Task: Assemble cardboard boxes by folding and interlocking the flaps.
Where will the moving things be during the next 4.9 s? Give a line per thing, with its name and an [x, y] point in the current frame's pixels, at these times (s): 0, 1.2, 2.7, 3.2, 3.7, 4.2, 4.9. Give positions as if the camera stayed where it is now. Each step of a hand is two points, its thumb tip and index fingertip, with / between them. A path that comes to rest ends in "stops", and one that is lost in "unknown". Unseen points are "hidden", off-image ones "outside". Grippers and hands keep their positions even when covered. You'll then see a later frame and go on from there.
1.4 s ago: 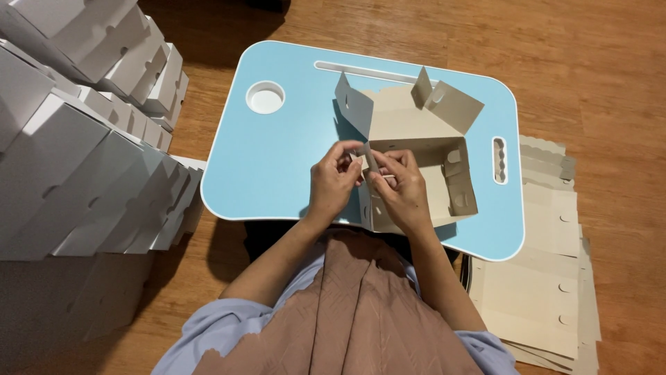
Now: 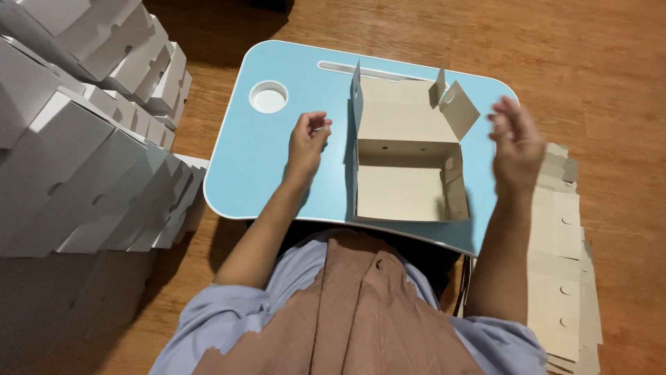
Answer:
white cardboard box with hinged lid: [408, 156] [397, 154] [379, 141] [387, 140] [381, 140] [372, 146] [383, 151]
left hand: [326, 129]/[325, 115] [365, 118]/[353, 119] [434, 169]/[433, 170] [445, 172]/[446, 171] [436, 170]/[441, 167] [431, 173]/[440, 164] [431, 188]/[457, 171]
right hand: [498, 118]/[506, 97] [431, 153]/[463, 148] [446, 172]/[449, 170] [448, 172]/[453, 176] [447, 175]/[448, 170] [446, 169]/[451, 167] [449, 169]/[469, 164]

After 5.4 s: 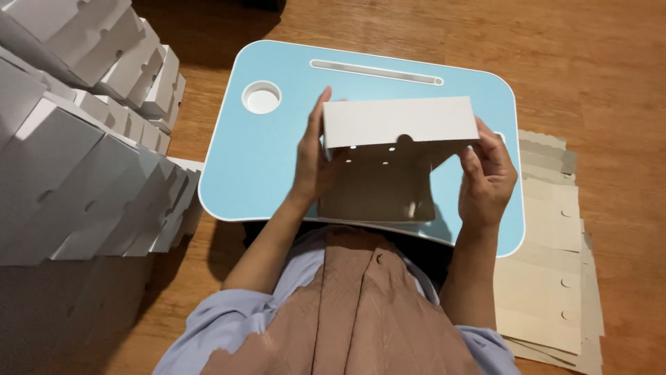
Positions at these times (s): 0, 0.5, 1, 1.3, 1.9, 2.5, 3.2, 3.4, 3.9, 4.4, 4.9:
white cardboard box with hinged lid: [390, 154] [412, 175] [415, 167] [416, 172] [421, 174] [428, 169] [429, 168] [427, 168] [427, 169] [436, 169] [427, 170]
left hand: [353, 148]/[322, 90] [404, 214]/[394, 141] [379, 177]/[393, 158] [377, 177]/[377, 170] [385, 174]/[379, 172] [387, 174]/[388, 168] [385, 175]/[387, 172] [384, 173]/[383, 174] [382, 173]/[379, 174] [383, 173]/[384, 167] [375, 156]/[360, 146]
right hand: [463, 146]/[468, 135] [387, 202]/[405, 200] [445, 186]/[447, 199] [417, 179]/[419, 185] [402, 177]/[402, 189] [400, 174]/[401, 182] [400, 175]/[400, 183] [391, 182]/[395, 186] [394, 183]/[399, 177] [387, 176]/[395, 163] [380, 170]/[378, 152]

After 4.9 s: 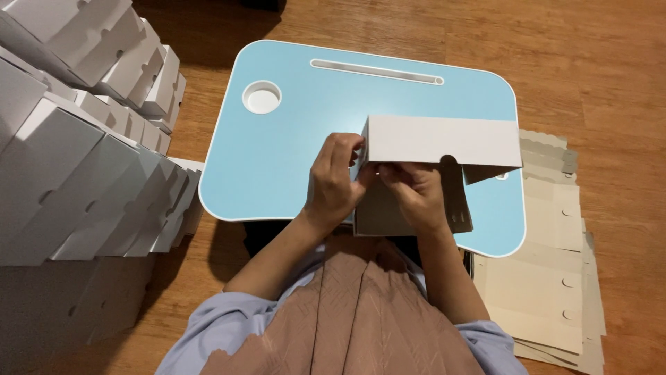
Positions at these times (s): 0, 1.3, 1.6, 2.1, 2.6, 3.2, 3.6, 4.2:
white cardboard box with hinged lid: [429, 169] [396, 144] [394, 125] [391, 134] [386, 137] stops
left hand: [377, 155]/[362, 144] [339, 125]/[338, 91] [345, 111]/[343, 91] [347, 116]/[337, 96] [344, 110]/[340, 86] [335, 120]/[342, 91] [301, 100]/[293, 67] [377, 142]/[371, 113]
right hand: [382, 169]/[380, 151] [443, 137]/[439, 126] [437, 115]/[445, 114] [454, 127]/[452, 134] [440, 121]/[440, 103] [431, 134]/[431, 102] [473, 129]/[489, 96] [399, 138]/[412, 105]

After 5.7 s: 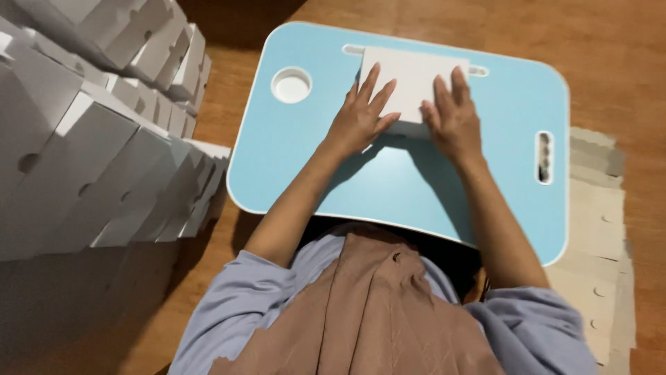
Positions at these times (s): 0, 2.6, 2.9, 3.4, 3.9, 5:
white cardboard box with hinged lid: [411, 89] outside outside hidden hidden hidden
flat beige box blank: [588, 271] [588, 271] [588, 271] [588, 271] [588, 271] [582, 166]
left hand: [399, 115]/[393, 81] [312, 127]/[309, 100] [312, 157]/[305, 132] [435, 137]/[429, 106] [546, 154]/[559, 122] [533, 187]/[555, 188]

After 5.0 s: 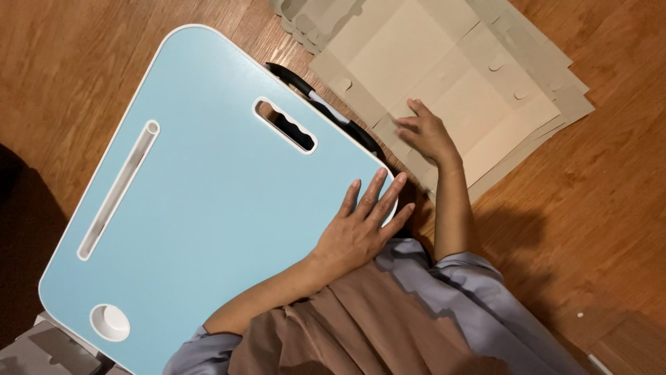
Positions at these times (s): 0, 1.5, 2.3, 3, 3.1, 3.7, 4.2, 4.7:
flat box blank with punched hole: hidden [447, 128] [252, 165] [180, 220] [191, 217] [151, 255] [155, 244] [150, 238]
flat beige box blank: [437, 83] [567, 125] [213, 109] [402, 114] [439, 103] [407, 122] stops
left hand: [394, 220]/[414, 202] [451, 209]/[453, 185] [194, 204]/[176, 165] [115, 248]/[95, 224] [121, 244]/[93, 220] [182, 292]/[107, 283] [224, 332]/[209, 318] [213, 324]/[206, 320]
right hand: [397, 134]/[402, 117] [646, 116]/[639, 119] [187, 301]/[168, 280] [417, 157]/[425, 105] [462, 143]/[466, 110] [317, 278]/[268, 244] [293, 282]/[247, 291] [276, 269]/[260, 266]

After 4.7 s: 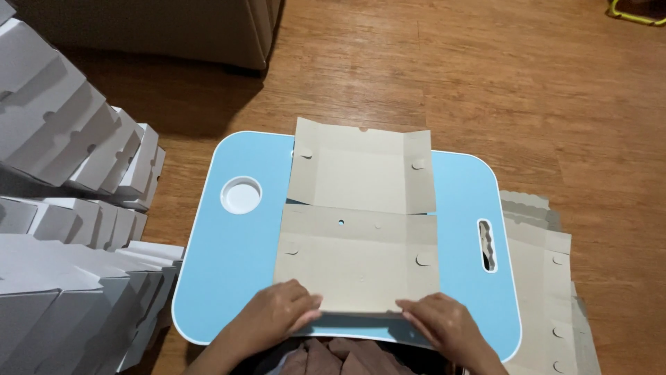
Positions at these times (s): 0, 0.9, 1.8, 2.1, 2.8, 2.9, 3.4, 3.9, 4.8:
flat box blank with punched hole: [360, 221] [363, 220] [365, 232] [366, 241] [373, 207] [375, 203] [360, 194] stops
left hand: [317, 313]/[313, 306] [354, 349]/[362, 288] [302, 326]/[318, 298] [303, 323]/[315, 309] [304, 232]/[299, 194] [305, 219]/[301, 189] [297, 207]/[286, 186] [369, 230]/[373, 198] [365, 224]/[373, 196]
right hand: [406, 315]/[398, 303] [345, 359]/[354, 290] [404, 329]/[398, 307] [408, 335]/[402, 319] [441, 248]/[455, 220] [443, 228]/[460, 198] [430, 200]/[439, 182] [422, 202]/[435, 181] [353, 220]/[364, 184]

